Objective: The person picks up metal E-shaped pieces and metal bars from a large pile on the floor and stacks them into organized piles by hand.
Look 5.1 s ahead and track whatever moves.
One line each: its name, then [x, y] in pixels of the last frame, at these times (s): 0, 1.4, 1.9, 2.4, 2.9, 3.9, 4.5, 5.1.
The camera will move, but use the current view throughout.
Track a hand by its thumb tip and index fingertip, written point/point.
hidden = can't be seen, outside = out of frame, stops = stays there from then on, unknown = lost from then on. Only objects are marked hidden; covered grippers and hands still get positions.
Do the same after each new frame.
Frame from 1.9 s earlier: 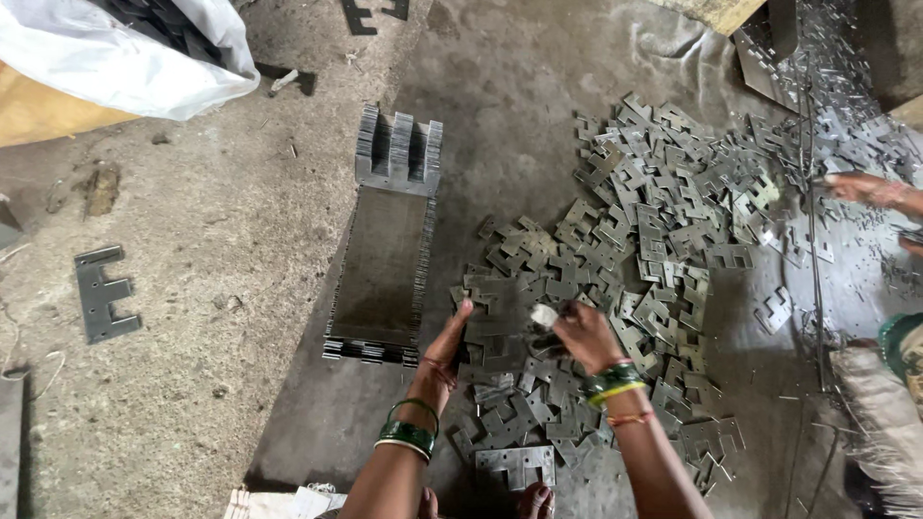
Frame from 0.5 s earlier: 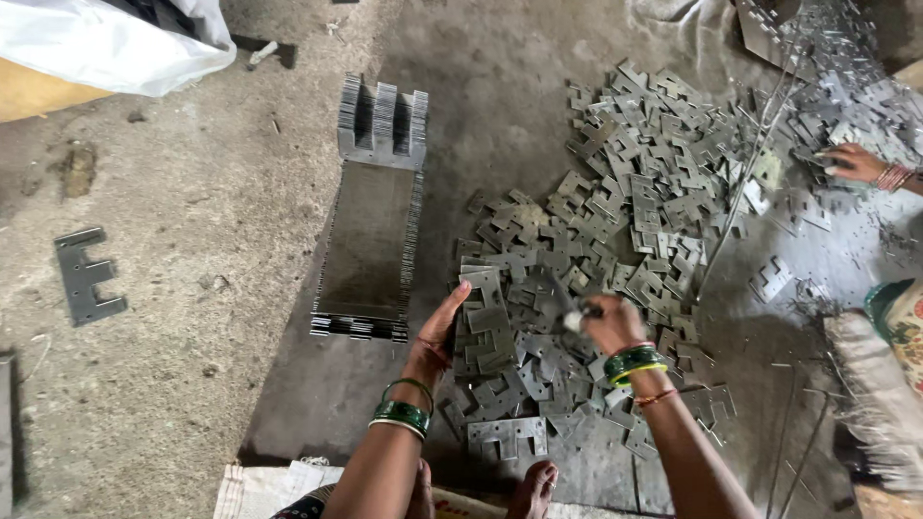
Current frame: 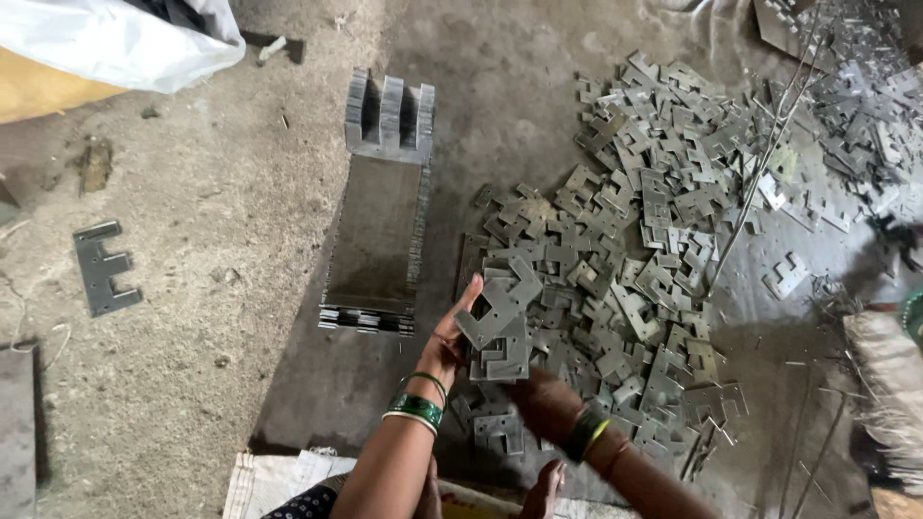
bunch of metal E-shaped plates: [499, 320] [500, 310] [500, 304] [500, 306] [490, 308] [449, 221] [367, 259] [377, 253]
grey metal E-shaped plate: [500, 431] [515, 457] hidden hidden hidden hidden hidden hidden
left hand: [473, 277]/[492, 285] [460, 271]/[496, 282] [468, 275]/[499, 281] [480, 281]/[488, 279] [467, 287]/[475, 289] [462, 246]/[440, 198] [389, 234]/[345, 239] [316, 184]/[350, 183]
right hand: [523, 399]/[506, 379] [544, 438]/[526, 416] [536, 457]/[518, 428] [513, 416]/[507, 408] [522, 392]/[521, 381] [498, 248]/[537, 203] [390, 289]/[411, 224] [387, 286]/[421, 231]

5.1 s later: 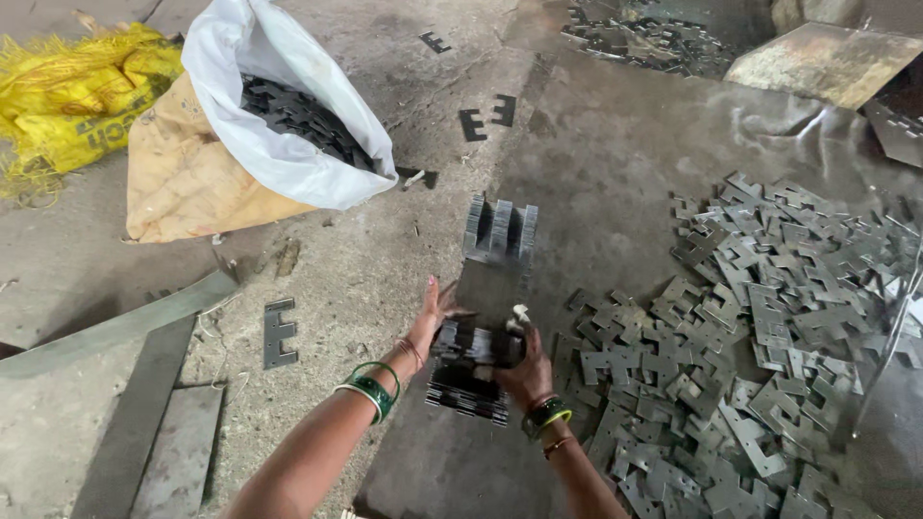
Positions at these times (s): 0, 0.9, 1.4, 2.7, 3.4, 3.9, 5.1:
left hand: [434, 280]/[459, 280] [437, 274]/[466, 282] [461, 311]/[464, 304] [454, 323]/[458, 315] [467, 329]/[470, 317] [467, 292]/[469, 279] [450, 290]/[457, 290]
right hand: [482, 374]/[516, 326] [491, 360]/[535, 309] [494, 367]/[528, 320] [496, 366]/[523, 319] [498, 367]/[531, 322] [500, 369]/[533, 324] [488, 367]/[525, 322]

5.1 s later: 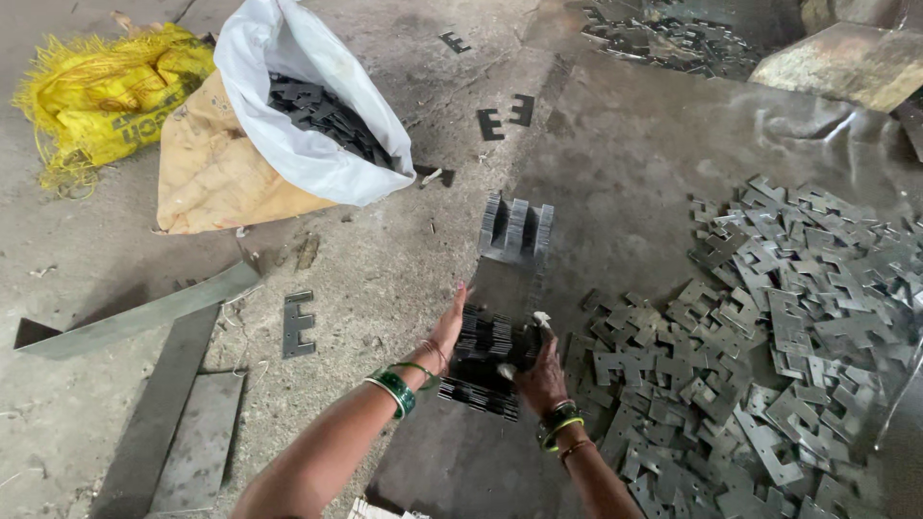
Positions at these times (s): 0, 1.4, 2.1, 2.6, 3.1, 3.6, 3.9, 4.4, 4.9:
bunch of metal E-shaped plates: [498, 339] [506, 251] stops
bunch of metal E-shaped plates: hidden hidden hidden [592, 417] [594, 411] [601, 421] [604, 399] [604, 408] [605, 415]
left hand: [464, 287]/[471, 287] [593, 419]/[591, 388] [607, 388]/[616, 368] [603, 396]/[597, 382] [603, 398]/[578, 374] [617, 408]/[586, 380] [622, 394]/[596, 365] [589, 362]/[584, 375] [592, 371]/[581, 378]
right hand: [500, 364]/[538, 320] [719, 457]/[719, 433] [680, 425]/[681, 407] [701, 422]/[714, 408] [698, 418]/[719, 401] [731, 457]/[733, 427] [708, 469]/[703, 436] [694, 445]/[692, 414] [686, 476]/[673, 430]

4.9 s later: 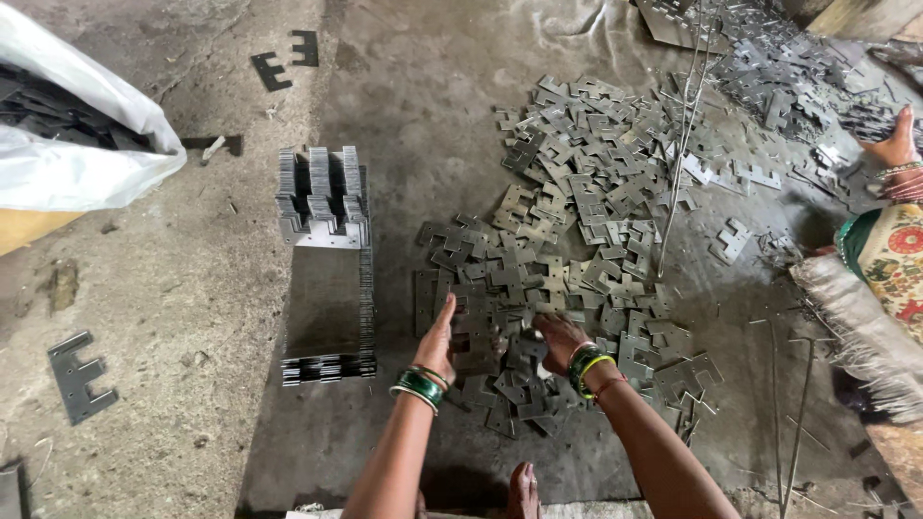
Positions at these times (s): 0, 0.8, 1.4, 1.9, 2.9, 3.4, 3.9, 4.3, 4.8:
bunch of metal E-shaped plates: [475, 334] [483, 340] [476, 342] [484, 348] [485, 343] [477, 362] [479, 356] [471, 345] [471, 328]
left hand: [449, 301]/[449, 310] [452, 305]/[460, 307] [447, 305]/[471, 315] [466, 315]/[487, 322] [491, 349]/[474, 322] [455, 310]/[457, 309] [464, 315]/[465, 317] [440, 304]/[441, 294] [428, 292]/[440, 288]
right hand: [553, 357]/[535, 324] [554, 350]/[587, 331] [557, 346]/[582, 326] [576, 348]/[582, 326] [545, 375]/[545, 343] [541, 348]/[549, 323] [564, 353]/[564, 327] [544, 322]/[522, 308] [556, 341]/[532, 330]

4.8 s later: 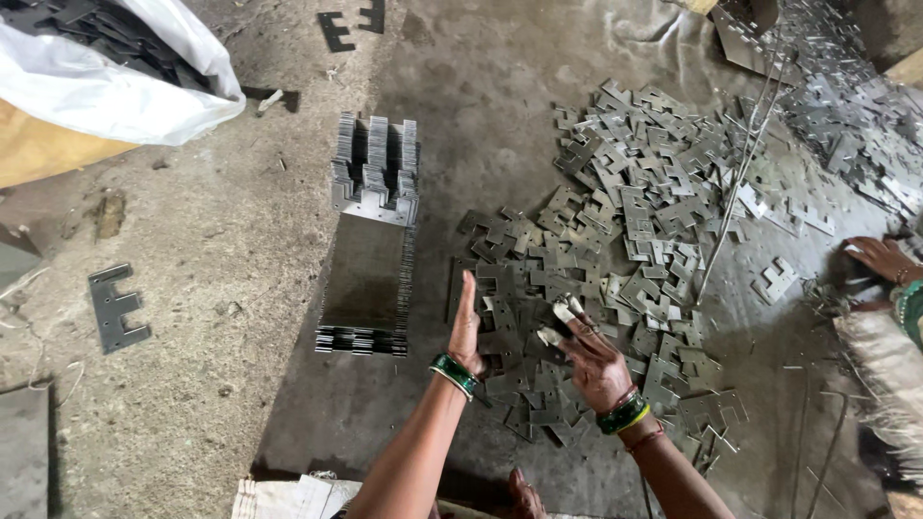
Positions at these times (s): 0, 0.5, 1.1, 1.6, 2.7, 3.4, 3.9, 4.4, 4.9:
bunch of metal E-shaped plates: [498, 323] [502, 313] [512, 314] [510, 312] [510, 313] [516, 302] [508, 291] [491, 276] [491, 296]
left hand: [463, 281]/[471, 278] [472, 277]/[517, 288] [472, 278]/[513, 282] [471, 283]/[503, 284] [480, 278]/[515, 282] [483, 280]/[485, 274] [468, 272]/[477, 267] [484, 264]/[475, 260] [465, 244]/[505, 253]
right hand: [582, 351]/[561, 336] [516, 352]/[526, 328] [520, 349]/[542, 320] [508, 346]/[542, 320] [527, 339]/[545, 306] [534, 344]/[555, 297] [516, 379]/[529, 328] [502, 411]/[479, 372] [526, 409]/[514, 398]

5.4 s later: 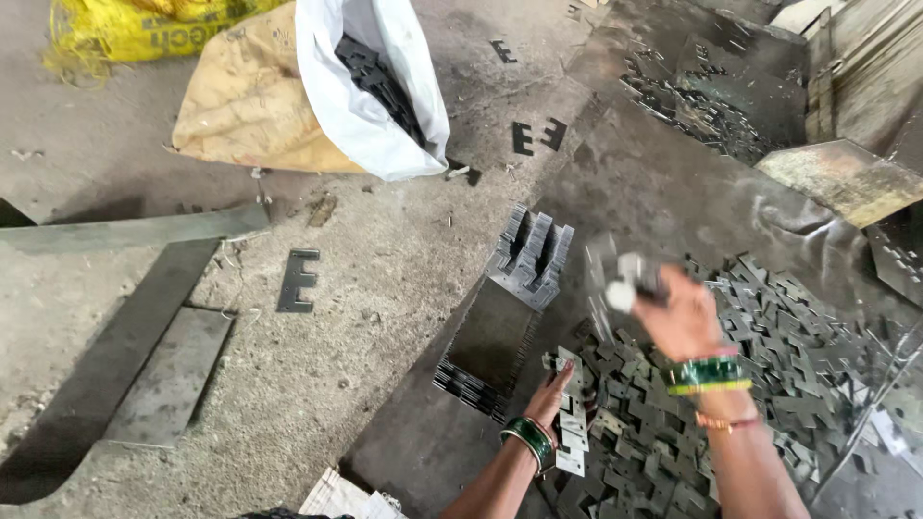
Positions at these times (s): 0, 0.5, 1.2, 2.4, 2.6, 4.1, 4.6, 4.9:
bunch of metal E-shaped plates: [571, 411] [575, 407] [551, 429] [551, 466] [555, 471] [547, 443] stops
left hand: [572, 362]/[551, 371] [576, 357]/[565, 367] [565, 386]/[559, 389] [568, 407]/[574, 439] [567, 409]/[565, 410] [565, 407]/[563, 410] [566, 399]/[561, 408] [537, 375]/[561, 396]
right hand: [638, 313]/[648, 286] [681, 474]/[683, 440] [591, 505]/[617, 496] [629, 504]/[632, 465] [620, 510]/[639, 487] [567, 484]/[591, 457] [599, 475]/[604, 459] [606, 464]/[620, 442]

